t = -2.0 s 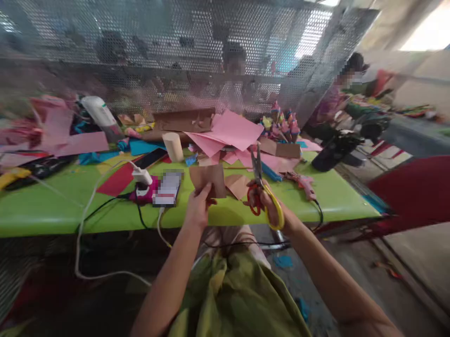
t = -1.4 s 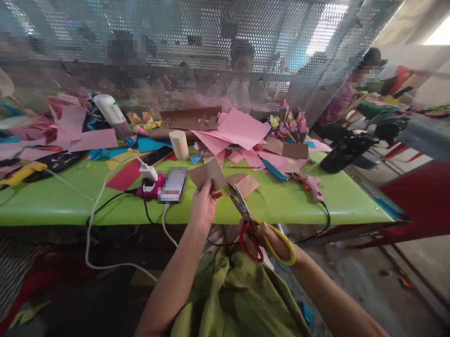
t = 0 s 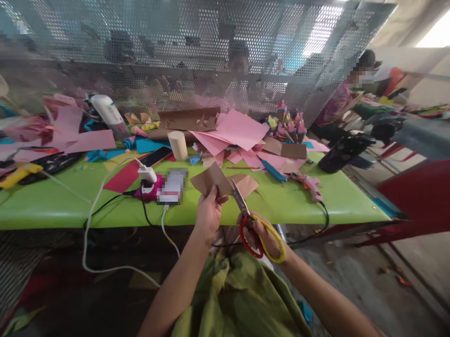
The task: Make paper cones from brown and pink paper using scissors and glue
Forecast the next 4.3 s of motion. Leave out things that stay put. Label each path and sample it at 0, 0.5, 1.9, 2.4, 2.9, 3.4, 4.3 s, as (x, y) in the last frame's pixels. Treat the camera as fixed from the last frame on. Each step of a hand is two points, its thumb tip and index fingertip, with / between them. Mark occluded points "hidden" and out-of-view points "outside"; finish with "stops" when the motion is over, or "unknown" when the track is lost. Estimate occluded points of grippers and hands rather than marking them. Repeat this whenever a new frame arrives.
scissors with red and yellow handles: (251, 223) (251, 224) (255, 221) (253, 220) (253, 218) (255, 217) (257, 215)
brown paper piece: (212, 182) (212, 182) (222, 185) (221, 184) (223, 186) (222, 186) (227, 189)
left hand: (220, 183)/(214, 186) (220, 183)/(215, 185) (231, 190)/(227, 189) (230, 190)/(226, 191) (230, 192)/(227, 190) (230, 192)/(228, 189) (235, 194)/(233, 190)
right hand: (255, 221)/(239, 226) (254, 221)/(240, 228) (258, 219)/(244, 224) (256, 215)/(242, 221) (255, 212)/(241, 220) (258, 208)/(241, 216) (260, 206)/(242, 214)

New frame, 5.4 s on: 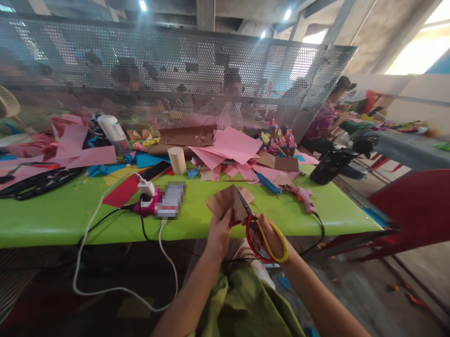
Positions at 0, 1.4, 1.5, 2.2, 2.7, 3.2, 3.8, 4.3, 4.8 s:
scissors with red and yellow handles: (256, 225) (257, 225) (257, 225) (260, 222) (270, 221) (279, 222) (282, 224) (279, 203) (266, 203)
brown paper piece: (227, 203) (228, 202) (229, 202) (231, 204) (220, 186) (218, 176) stops
brown paper piece: (248, 196) (248, 196) (248, 196) (248, 196) (248, 196) (248, 196) (254, 196) (283, 180) (272, 199)
left hand: (234, 208)/(233, 204) (234, 208)/(231, 203) (234, 208)/(232, 203) (240, 211)/(239, 207) (223, 191)/(223, 191) (213, 173)/(205, 163) (233, 193)/(231, 191) (238, 186)/(229, 185) (244, 203)/(238, 197)
right hand: (259, 213)/(240, 224) (264, 215)/(242, 228) (265, 215)/(241, 227) (267, 212)/(261, 239) (275, 212)/(254, 218) (283, 214)/(265, 222) (284, 219)/(269, 224) (265, 209)/(268, 199) (253, 210)/(256, 197)

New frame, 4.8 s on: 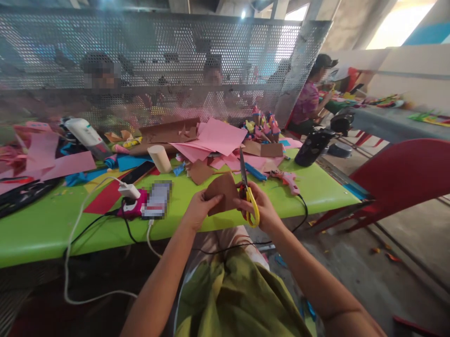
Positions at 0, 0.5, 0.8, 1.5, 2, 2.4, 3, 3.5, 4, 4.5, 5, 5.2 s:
scissors with red and yellow handles: (247, 193) (244, 222) (239, 226) (238, 228) (247, 221) (246, 222) (247, 224) (247, 223) (246, 225) (245, 222) (245, 226) (246, 228)
brown paper piece: (222, 193) (190, 186) (189, 187) (186, 190) (196, 196) (200, 195) (197, 197) (200, 202) (200, 205) (200, 204) (182, 208) (181, 222)
left hand: (226, 196)/(222, 190) (202, 185)/(199, 188) (201, 185)/(200, 188) (204, 184)/(201, 189) (211, 194)/(206, 193) (210, 194)/(206, 192) (210, 194)/(206, 193) (214, 200)/(211, 195) (214, 202)/(213, 196) (214, 201)/(213, 196) (209, 194)/(211, 182) (212, 194)/(213, 194)
right hand: (234, 202)/(238, 188) (257, 217)/(232, 229) (249, 221)/(227, 237) (245, 223)/(228, 238) (255, 215)/(233, 226) (253, 219)/(234, 227) (251, 225)/(237, 232) (251, 218)/(236, 227) (251, 218)/(235, 230) (246, 221)/(237, 227) (245, 230)/(238, 236) (246, 233)/(240, 239)

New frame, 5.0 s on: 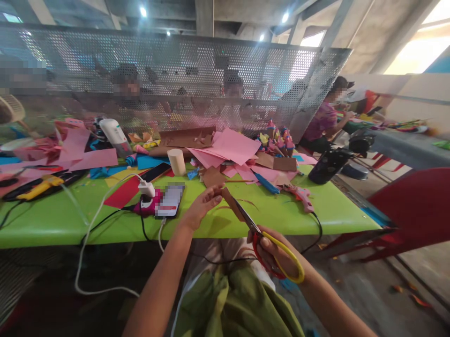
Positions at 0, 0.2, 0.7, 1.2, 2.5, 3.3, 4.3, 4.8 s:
scissors with red and yellow handles: (259, 236) (260, 238) (261, 241) (262, 241) (259, 242) hidden (260, 191) (239, 167)
brown paper piece: (213, 177) (213, 177) (213, 177) (213, 177) (213, 177) (213, 177) (213, 177) (223, 174)
brown paper piece: (233, 203) (233, 215) (231, 224) (231, 223) (230, 227) (230, 236) (216, 197) (214, 180)
left hand: (225, 199)/(226, 188) (228, 199)/(228, 200) (230, 207)/(227, 207) (231, 208)/(227, 208) (231, 212)/(228, 211) (235, 219)/(233, 217) (211, 186)/(209, 188) (205, 174)/(204, 176)
right hand: (260, 239)/(250, 245) (261, 243)/(252, 249) (268, 245)/(258, 254) (262, 244)/(253, 250) (261, 245)/(255, 256) unknown

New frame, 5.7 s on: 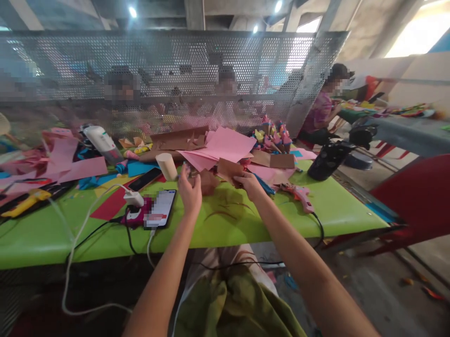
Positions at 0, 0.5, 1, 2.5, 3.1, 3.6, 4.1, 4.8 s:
brown paper piece: (229, 171) (229, 179) (240, 173) (225, 194) (216, 196) (214, 194) (215, 195) (222, 195)
right hand: (230, 176)/(230, 176) (230, 182)/(231, 177) (238, 175)/(239, 171) (224, 188)/(225, 187) (228, 189)/(221, 186) (219, 198)/(220, 194) (219, 194)/(223, 194) (226, 183)/(229, 187)

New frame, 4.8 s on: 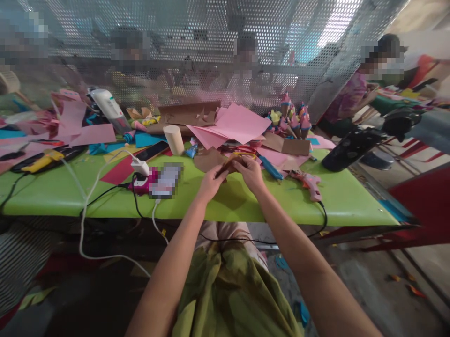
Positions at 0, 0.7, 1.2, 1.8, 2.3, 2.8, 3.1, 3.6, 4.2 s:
brown paper piece: (229, 168) (238, 166) (230, 167) (230, 166) (233, 163) stops
left hand: (232, 172)/(232, 167) (227, 173)/(233, 159) (221, 163)/(226, 171) (226, 168)/(226, 176) (224, 168)/(225, 173) (222, 172)/(224, 175) (226, 167)/(228, 170) (228, 174)/(231, 176) (225, 175)/(229, 164)
right hand: (232, 161)/(234, 166) (244, 152)/(240, 164) (236, 158)/(238, 163) (236, 158)/(237, 163) (241, 154)/(241, 161) (238, 156)/(239, 164) (236, 159)/(238, 167) (235, 159)/(239, 166) (237, 155)/(240, 166)

